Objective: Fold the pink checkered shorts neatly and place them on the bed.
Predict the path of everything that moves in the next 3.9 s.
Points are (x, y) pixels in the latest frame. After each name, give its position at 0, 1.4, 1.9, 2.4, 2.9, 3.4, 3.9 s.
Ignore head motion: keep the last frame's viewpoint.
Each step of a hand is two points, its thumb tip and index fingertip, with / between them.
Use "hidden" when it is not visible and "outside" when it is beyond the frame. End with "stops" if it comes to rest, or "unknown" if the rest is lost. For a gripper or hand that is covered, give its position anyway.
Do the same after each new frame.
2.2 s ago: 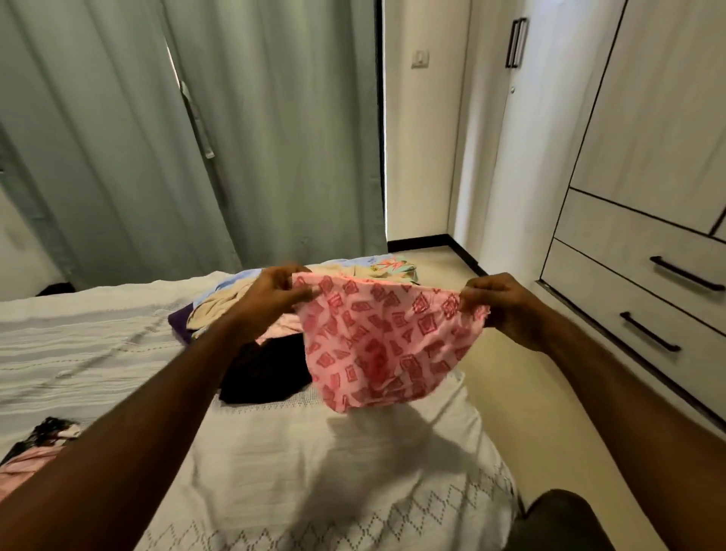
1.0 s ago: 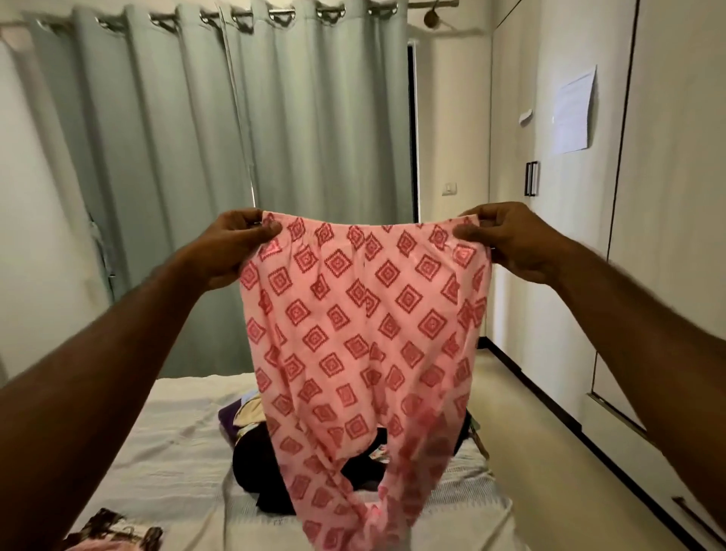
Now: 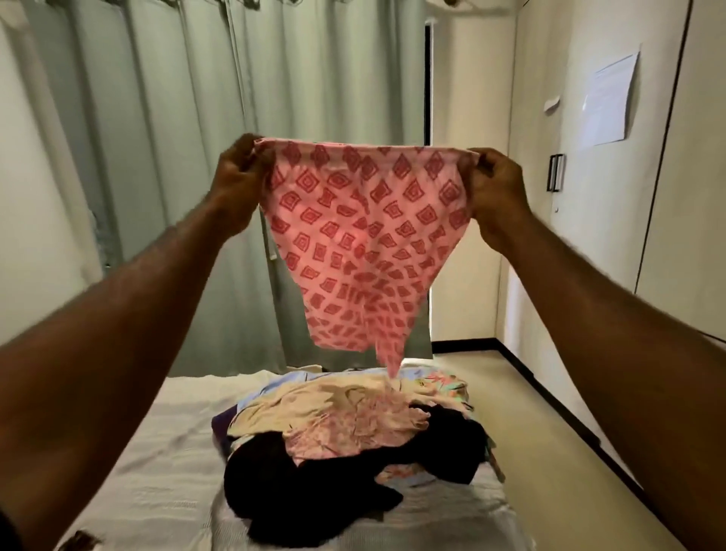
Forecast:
pink diamond-patterned shorts: (363, 233) outside outside outside outside outside outside
left hand: (271, 153)/(271, 157) outside outside outside outside outside outside
right hand: (459, 158)/(455, 159) outside outside outside (388, 531)/(385, 497) outside/(307, 542) (386, 501)/(386, 499)

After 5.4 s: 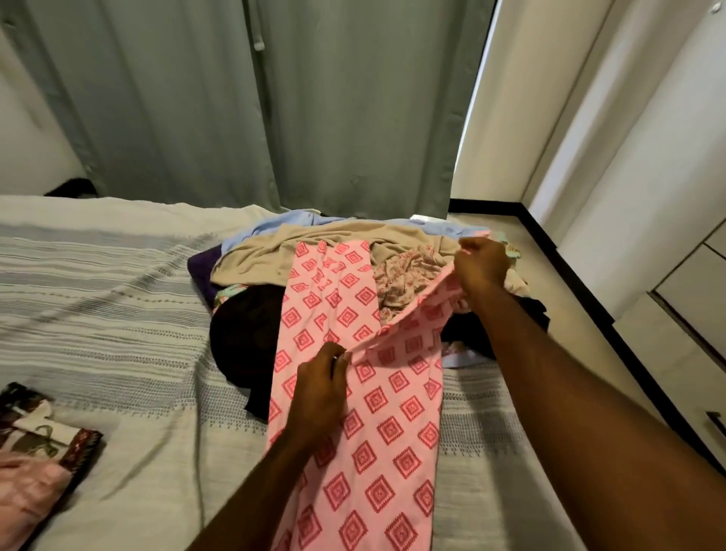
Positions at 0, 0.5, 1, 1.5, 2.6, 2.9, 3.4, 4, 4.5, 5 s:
pink diamond-patterned shorts: (374, 398) (341, 374) (328, 387) (339, 448) (339, 497) (340, 503) (345, 513) outside (361, 507) (359, 499)
left hand: (346, 353)/(350, 365) (274, 362)/(287, 370) (267, 363)/(282, 375) (277, 432)/(260, 443) outside outside outside outside outside outside
right hand: (462, 258)/(461, 243) (320, 213)/(326, 205) (308, 247)/(305, 234) (390, 531)/(386, 517) outside outside outside outside outside outside

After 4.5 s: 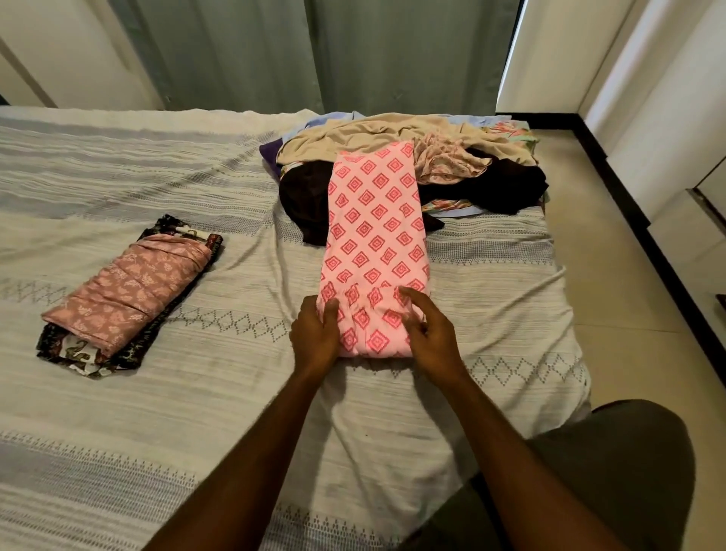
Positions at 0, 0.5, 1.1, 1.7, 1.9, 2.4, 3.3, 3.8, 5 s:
pink diamond-patterned shorts: (374, 252) (375, 256) (377, 255) (387, 293) (388, 285) (390, 287) (391, 287) (392, 290) (406, 328)
left hand: (335, 295)/(328, 303) (320, 301)/(318, 296) (345, 357)/(337, 301) (345, 325)/(352, 324) (358, 289)/(347, 315) (332, 304)/(331, 319) (327, 294)/(331, 308) (353, 376)/(345, 332) (367, 353)/(362, 338)
right hand: (407, 316)/(400, 292) (412, 312)/(402, 297) (404, 353)/(400, 311) (421, 315)/(422, 335) (427, 306)/(429, 325) (440, 318)/(448, 302) (452, 305)/(450, 321) (430, 393)/(436, 321) (477, 334)/(462, 334)

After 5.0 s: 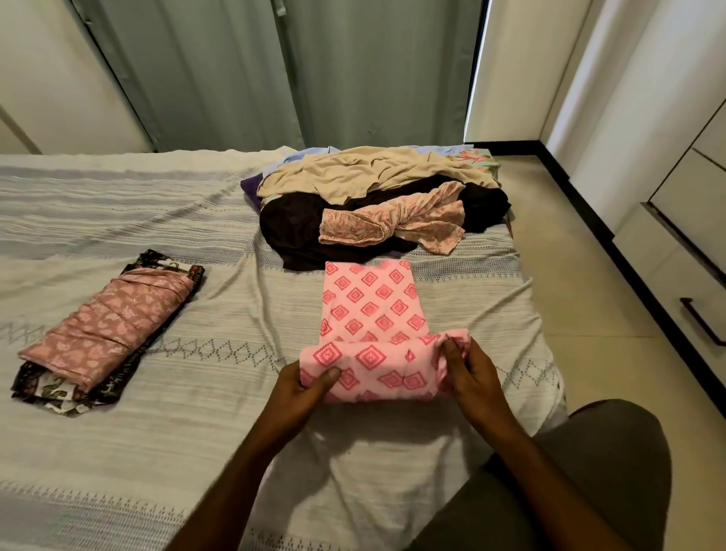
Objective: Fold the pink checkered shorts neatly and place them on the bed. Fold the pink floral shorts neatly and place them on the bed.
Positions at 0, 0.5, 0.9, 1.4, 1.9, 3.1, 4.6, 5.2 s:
pink diamond-patterned shorts: (378, 341) (376, 336) (376, 325) (364, 323) (225, 285) (116, 315) stops
pink floral shorts: (399, 218) (399, 218) (399, 218) (399, 218) (399, 218) (399, 218) (406, 161) (462, 91)
left hand: (343, 369)/(340, 355) (325, 310)/(331, 320) (336, 291)/(315, 310) (330, 304)/(337, 300) (188, 286)/(191, 267) (187, 260)/(171, 270) (352, 114)/(371, 104) outside
right hand: (446, 343)/(435, 345) (428, 312)/(434, 316) (421, 294)/(446, 307) (392, 318)/(398, 301) (262, 281)/(267, 244) (241, 267)/(241, 257) (459, 86)/(462, 89) outside

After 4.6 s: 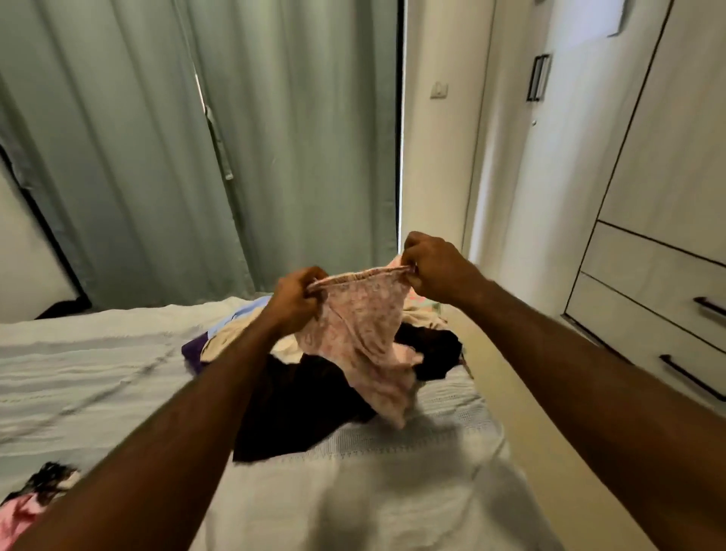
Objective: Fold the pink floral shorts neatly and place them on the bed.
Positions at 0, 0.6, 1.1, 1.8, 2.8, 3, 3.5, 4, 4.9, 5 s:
pink floral shorts: (363, 329) (412, 288) (415, 316) (373, 247) (393, 460) (394, 465) (393, 461) (388, 458) (340, 465) (339, 464)
left hand: (309, 302)/(328, 296) (290, 114)/(297, 130) (260, 144)/(267, 171) (255, 164)/(263, 159) outside outside outside outside outside outside
right hand: (406, 276)/(408, 276) (527, 153)/(518, 162) (574, 152)/(557, 161) (477, 171)/(478, 162) outside outside outside/(503, 537) (471, 513)/(492, 478) outside outside

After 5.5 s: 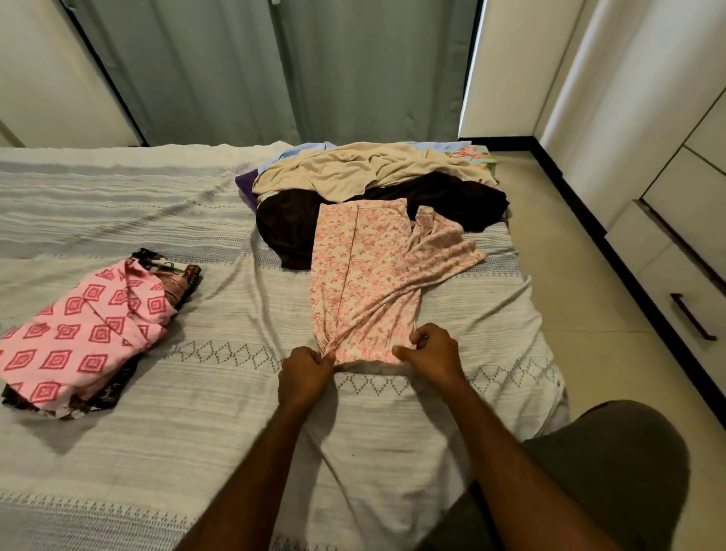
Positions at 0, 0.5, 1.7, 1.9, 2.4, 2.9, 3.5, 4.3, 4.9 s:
pink floral shorts: (377, 282) (379, 324) (377, 316) (376, 310) (368, 319) (368, 317) (367, 318) (369, 320) (375, 331)
left hand: (333, 352)/(324, 372) (348, 351)/(319, 360) (349, 229)/(361, 232) (339, 218)/(348, 222) (328, 240)/(317, 251) (323, 278)/(303, 275) (335, 373)/(316, 385) (342, 418)/(341, 379) (328, 384)/(309, 394)
right hand: (393, 351)/(412, 347) (441, 326)/(452, 334) (418, 238)/(428, 237) (407, 236)/(413, 239) (406, 235)/(421, 232) (400, 321)/(417, 295) (420, 358)/(415, 333) (422, 394)/(398, 365) (418, 399)/(420, 404)

